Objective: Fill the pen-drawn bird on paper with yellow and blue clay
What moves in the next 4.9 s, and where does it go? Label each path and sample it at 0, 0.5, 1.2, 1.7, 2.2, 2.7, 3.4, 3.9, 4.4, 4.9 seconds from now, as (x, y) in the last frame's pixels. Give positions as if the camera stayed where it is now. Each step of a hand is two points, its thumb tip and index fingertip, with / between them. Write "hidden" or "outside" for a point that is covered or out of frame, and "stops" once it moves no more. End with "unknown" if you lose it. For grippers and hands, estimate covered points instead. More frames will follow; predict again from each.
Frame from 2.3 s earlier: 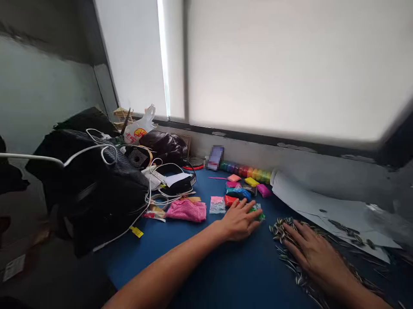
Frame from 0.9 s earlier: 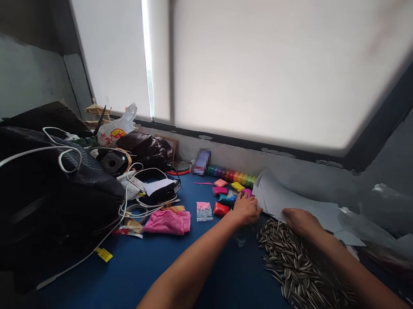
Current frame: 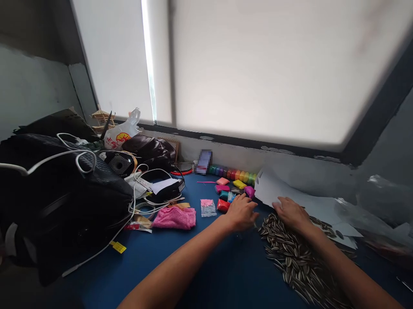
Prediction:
white paper slip with torn edge: hidden hidden (274, 198) (265, 261) (253, 281) (257, 275) (261, 283) stops
green clay packet: hidden (253, 221) (250, 222) (247, 221) stops
left hand: (259, 215)/(257, 206) (253, 227)/(254, 216) (251, 225)/(252, 223) (257, 230)/(249, 221) (239, 249)/(246, 229) (239, 243)/(245, 242) (239, 232)/(244, 233) outside (251, 291)/(259, 263) (255, 292)/(261, 263)
right hand: (273, 210)/(275, 203) (267, 212)/(269, 206) (279, 210)/(281, 202) (264, 295)/(257, 275) (315, 267)/(307, 251) (315, 271)/(306, 255) (313, 272)/(305, 254) (300, 278)/(292, 262) (297, 223)/(298, 214) (296, 212)/(299, 204)

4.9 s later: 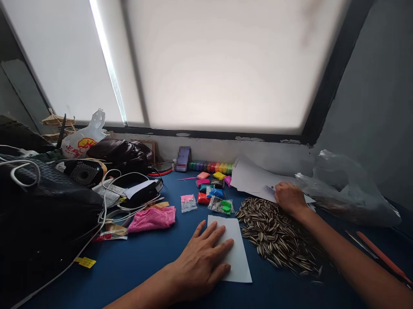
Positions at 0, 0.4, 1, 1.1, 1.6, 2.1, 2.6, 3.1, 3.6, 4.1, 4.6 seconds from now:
white paper slip with torn edge: (229, 249) (229, 249) (229, 249) (212, 300) (217, 282) (218, 260) (221, 254) (222, 251) (221, 251) (221, 251) (249, 258)
small white paper slip: (268, 191) (273, 197) (211, 299) (213, 298) (219, 265) (220, 248) (222, 245) (224, 241) (224, 237) (236, 214) (219, 200)
green clay packet: (221, 206) (221, 206) (221, 206) (221, 206) (221, 206) (224, 207) (214, 200) (212, 199) (213, 196) (211, 195) hidden
pile of sunflower seeds: (276, 233) (276, 233) (276, 233) (276, 233) (280, 230) (285, 235) (288, 249) stops
left hand: (230, 268)/(236, 241) (230, 266)/(226, 245) (225, 239)/(234, 224) (237, 258)/(244, 234) (243, 261)/(240, 234) (222, 211)/(227, 204) (225, 224)/(229, 215) (225, 220)/(223, 217) (221, 216)/(223, 207) (215, 210)/(219, 197) (246, 248)/(237, 225)
right hand: (268, 191)/(270, 184) (266, 198)/(266, 191) (249, 273)/(233, 274) (263, 266)/(237, 250) (247, 227)/(244, 216) (235, 222)/(232, 212) (241, 233)/(239, 224) (265, 244)/(256, 229) (242, 234)/(242, 223) (255, 210)/(255, 207) (234, 196)/(235, 191)

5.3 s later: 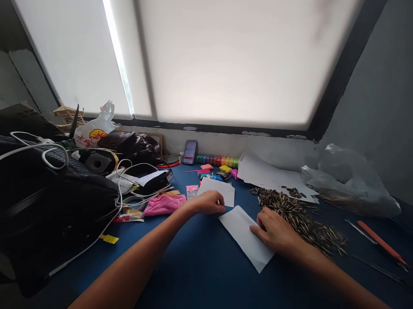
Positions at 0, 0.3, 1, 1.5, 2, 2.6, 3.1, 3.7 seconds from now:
white paper slip with torn edge: (248, 238) (255, 218) (259, 208) (260, 212) (255, 238) (238, 231) (245, 232) (249, 234)
left hand: (223, 211)/(222, 212) (238, 202)/(233, 190) (226, 206)/(230, 209) (206, 211)/(199, 213) (242, 217)/(241, 215) (234, 223)/(225, 218) (229, 215)/(226, 214) (245, 221)/(244, 210)
right hand: (251, 225)/(253, 222) (253, 204)/(259, 214) (262, 197)/(269, 207) (263, 199)/(266, 207) (273, 208)/(262, 211) (252, 256)/(238, 251) outside/(191, 293) (288, 223)/(290, 223)

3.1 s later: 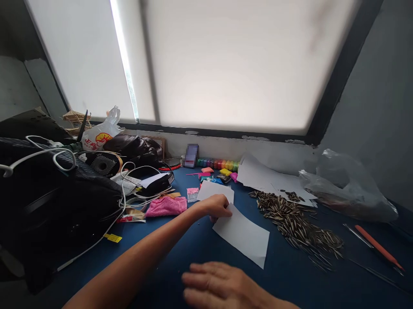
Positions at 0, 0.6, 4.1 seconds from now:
orange sculpting tool: (378, 246) (378, 246) (315, 223)
thin metal tool: (359, 236) (359, 236) (312, 201)
left hand: (227, 216)/(224, 215) (242, 223)/(242, 212) unknown
right hand: outside/(189, 290) (284, 226)/(286, 226) (312, 211)/(317, 207)

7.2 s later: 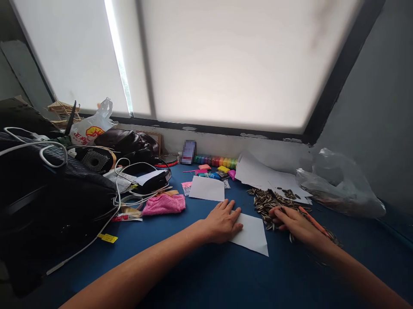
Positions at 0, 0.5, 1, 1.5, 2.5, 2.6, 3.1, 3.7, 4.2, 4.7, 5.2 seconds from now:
white paper slip with torn edge: (250, 234) (248, 235) (246, 237) (236, 229) stops
black pen: (284, 211) (267, 206) (255, 205) (249, 207) (254, 204) (257, 201) (261, 202) (252, 210) (240, 210) (237, 211) (237, 212)
left hand: (243, 225)/(241, 210) (239, 244)/(240, 220) (239, 242)/(236, 215) (236, 248)/(233, 213) (231, 249)/(233, 214) unknown
right hand: (269, 206)/(269, 214) (256, 201)/(251, 220) (244, 204)/(242, 216) (241, 208)/(241, 221) (247, 203)/(243, 208) (250, 200)/(247, 201) (253, 201)/(249, 205) (243, 211)/(244, 224) (232, 219)/(236, 232) (231, 219)/(234, 233) (230, 220)/(234, 236)

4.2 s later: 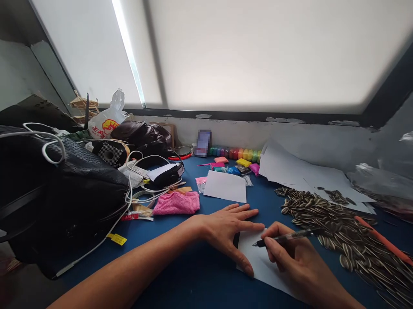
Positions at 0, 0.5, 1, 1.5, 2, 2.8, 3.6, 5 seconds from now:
right hand: (263, 235)/(268, 253) (260, 233)/(265, 251) (258, 235)/(264, 255) (258, 238)/(266, 260) (258, 239)/(263, 257) (259, 239)/(265, 255) (262, 240)/(276, 269) (269, 239)/(282, 266)

